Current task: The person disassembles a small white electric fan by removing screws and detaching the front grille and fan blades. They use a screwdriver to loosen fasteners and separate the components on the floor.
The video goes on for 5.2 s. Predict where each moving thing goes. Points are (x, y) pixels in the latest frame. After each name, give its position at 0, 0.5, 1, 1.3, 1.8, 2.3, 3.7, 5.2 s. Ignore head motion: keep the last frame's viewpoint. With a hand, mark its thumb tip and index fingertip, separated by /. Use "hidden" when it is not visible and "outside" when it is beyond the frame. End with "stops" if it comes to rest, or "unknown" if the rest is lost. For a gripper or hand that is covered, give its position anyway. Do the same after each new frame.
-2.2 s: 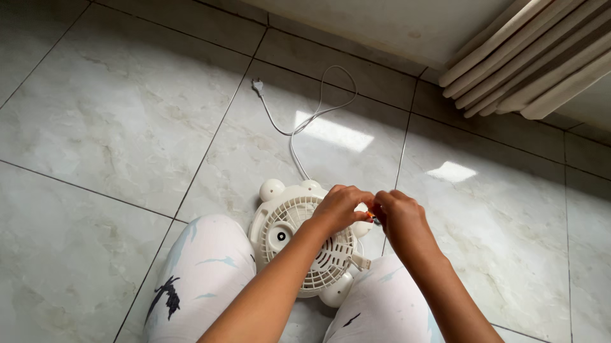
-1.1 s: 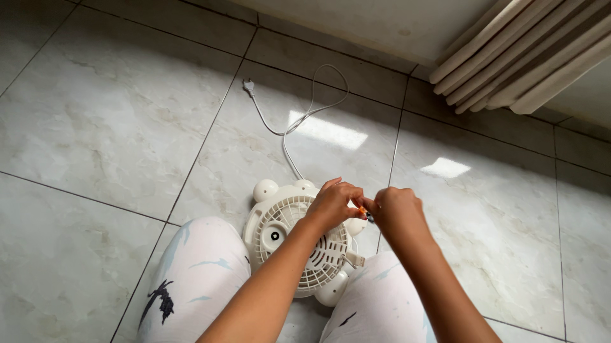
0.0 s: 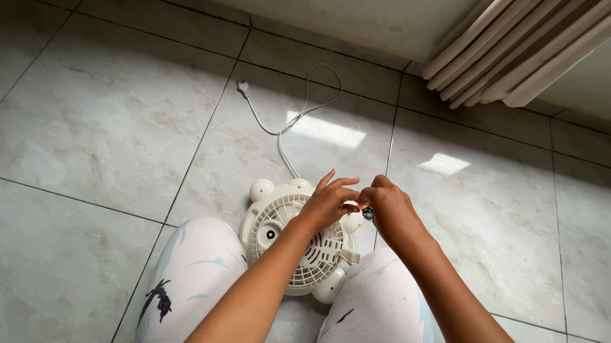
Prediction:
small white panda fan: (298, 238) (298, 238) (298, 238) (299, 236) (296, 240) (300, 237) (306, 147) (284, 171)
orange screwdriver: (363, 207) (360, 207) (363, 206) (361, 205) (411, 245) (394, 241) stops
left hand: (358, 211)/(364, 203) (360, 217)/(364, 197) (336, 207)/(353, 202) (338, 205)/(350, 205) (341, 205)/(333, 188) (274, 188)/(267, 195) (294, 156)/(290, 143) (237, 172)/(220, 174)
right hand: (375, 209)/(361, 203) (365, 203)/(366, 200) (373, 202)/(375, 199) (372, 206)/(371, 202) (427, 239)/(425, 246) (370, 210)/(367, 208) (379, 210)/(377, 209) (385, 230)/(380, 225)

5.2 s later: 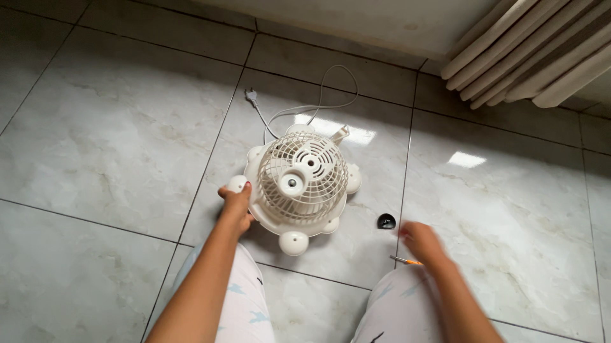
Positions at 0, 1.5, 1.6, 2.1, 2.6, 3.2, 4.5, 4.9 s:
small white panda fan: (298, 183) (307, 181) (309, 180) (309, 181) (319, 179) (311, 182) stops
orange screwdriver: (411, 262) (330, 241) (327, 241) (322, 240) hidden hidden hidden hidden
left hand: (249, 185)/(232, 187) (310, 243)/(314, 239) (310, 243)/(313, 238) (311, 243)/(313, 239) (319, 241)/(320, 238) (314, 241)/(299, 232) (313, 247)/(319, 234) (309, 244)/(314, 237)
right hand: (405, 239)/(400, 233) (344, 247)/(335, 236) (344, 249)/(332, 236) (343, 252)/(332, 240) (329, 237)/(339, 242) (299, 239)/(300, 214) (326, 251)/(317, 247) (327, 263)/(319, 261)

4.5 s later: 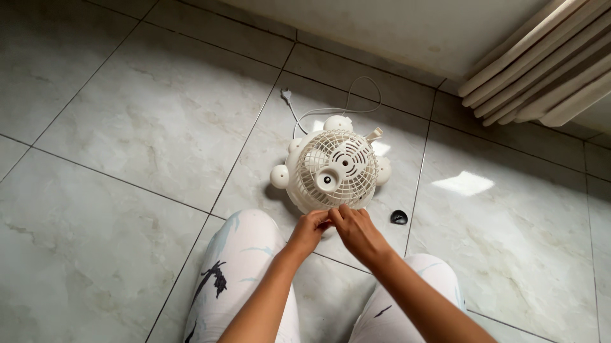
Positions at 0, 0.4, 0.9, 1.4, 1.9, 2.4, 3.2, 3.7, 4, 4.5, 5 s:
right hand: (344, 226)/(337, 221) (344, 236)/(338, 232) (330, 222)/(346, 216) (339, 219)/(340, 212) (337, 216)/(351, 220) (356, 221)/(345, 214) (354, 220)/(333, 210) (349, 217)/(341, 214) (347, 218)/(336, 211) (343, 220)/(341, 217) (331, 209)/(345, 216)

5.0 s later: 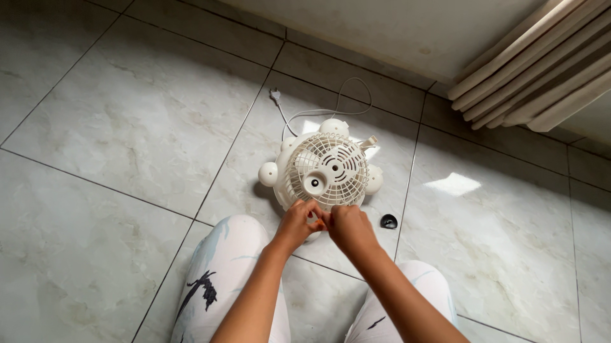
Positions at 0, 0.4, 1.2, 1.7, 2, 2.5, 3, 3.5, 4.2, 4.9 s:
small white panda fan: (321, 173) (321, 173) (324, 178) (321, 174) (318, 171) (324, 165) (352, 171) (359, 188) (351, 192) (351, 189)
orange screwdriver: (323, 222) (325, 221) (338, 218) (441, 281) (434, 275) (447, 280) stops
black plastic ear cap: hidden hidden hidden hidden hidden hidden (336, 152) (336, 152) (336, 152) (299, 182)
left hand: (326, 227)/(318, 218) (322, 228)/(327, 217) (303, 214)/(279, 214) (308, 212)/(313, 220) (310, 204)/(307, 211) (300, 181)/(296, 182) (341, 192)/(349, 179) (336, 215)/(346, 193) (288, 203)/(287, 198) (282, 205)/(296, 201)
right hand: (320, 214)/(335, 222) (336, 222)/(323, 218) (356, 216)/(344, 206) (450, 290)/(445, 277) (455, 279)/(457, 276) (320, 205)/(313, 197) (323, 177)/(288, 164) (320, 205)/(335, 201) (291, 246)/(284, 253) (303, 220)/(301, 195)

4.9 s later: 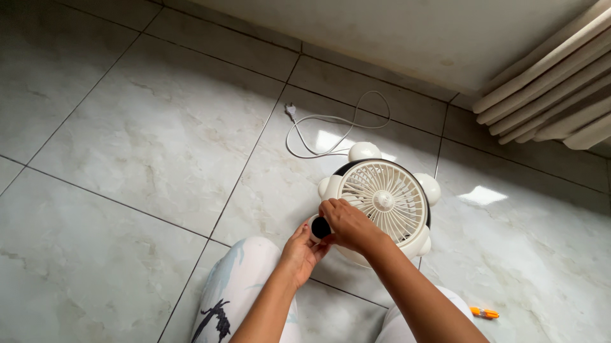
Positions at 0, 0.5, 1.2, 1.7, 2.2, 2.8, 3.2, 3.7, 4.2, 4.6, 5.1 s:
small white panda fan: (377, 207) (379, 206) (380, 204) (379, 207) (379, 207) (379, 207) (379, 207) (379, 207) (388, 206) (384, 196) (381, 196)
black plastic ear cap: (321, 228) (317, 232) (317, 209) (410, 216) (427, 241) (464, 248) (472, 249) (449, 248) (452, 246) stops
left hand: (304, 225)/(318, 219) (317, 228)/(320, 221) (304, 220)/(313, 215) (389, 224)/(390, 198) (395, 226)/(396, 229) (420, 230)/(424, 236) (426, 234)/(425, 233) (385, 223)/(389, 223) (427, 235)/(435, 203) (418, 226)/(427, 196) (417, 224)/(426, 196)
right hand: (326, 243)/(324, 216) (329, 243)/(325, 214) (324, 223)/(329, 212) (402, 205)/(396, 203) (423, 230)/(411, 217) (451, 236)/(448, 231) (462, 244)/(459, 246) (442, 249)/(443, 251) (412, 220)/(411, 213) (441, 220)/(438, 213) (457, 241)/(477, 224)

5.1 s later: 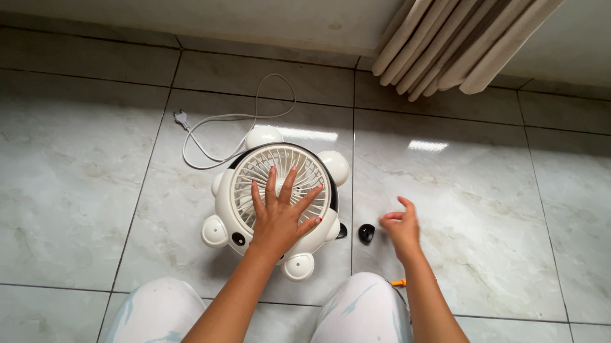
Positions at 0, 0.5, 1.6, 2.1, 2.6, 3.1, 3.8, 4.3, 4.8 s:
small white panda fan: (277, 199) (263, 200) (238, 200) (237, 202) (227, 192) (233, 196) (237, 195) stops
orange screwdriver: (400, 283) (400, 283) (400, 283) (400, 283) (413, 281) (368, 236) (268, 232) (263, 229) (265, 226)
left hand: (321, 221)/(322, 189) (303, 209)/(284, 174) (190, 249)/(218, 229) (231, 260)/(211, 271) (258, 231)/(260, 229) (252, 245)/(258, 247) (256, 246)/(255, 248) stops
right hand: (381, 221)/(399, 198) (301, 195)/(314, 186) (249, 258)/(232, 250) (257, 272)/(258, 272) (411, 285)/(426, 269) (385, 246)/(380, 233) (290, 225)/(288, 221) (290, 220)/(286, 220) (288, 215)/(287, 216)

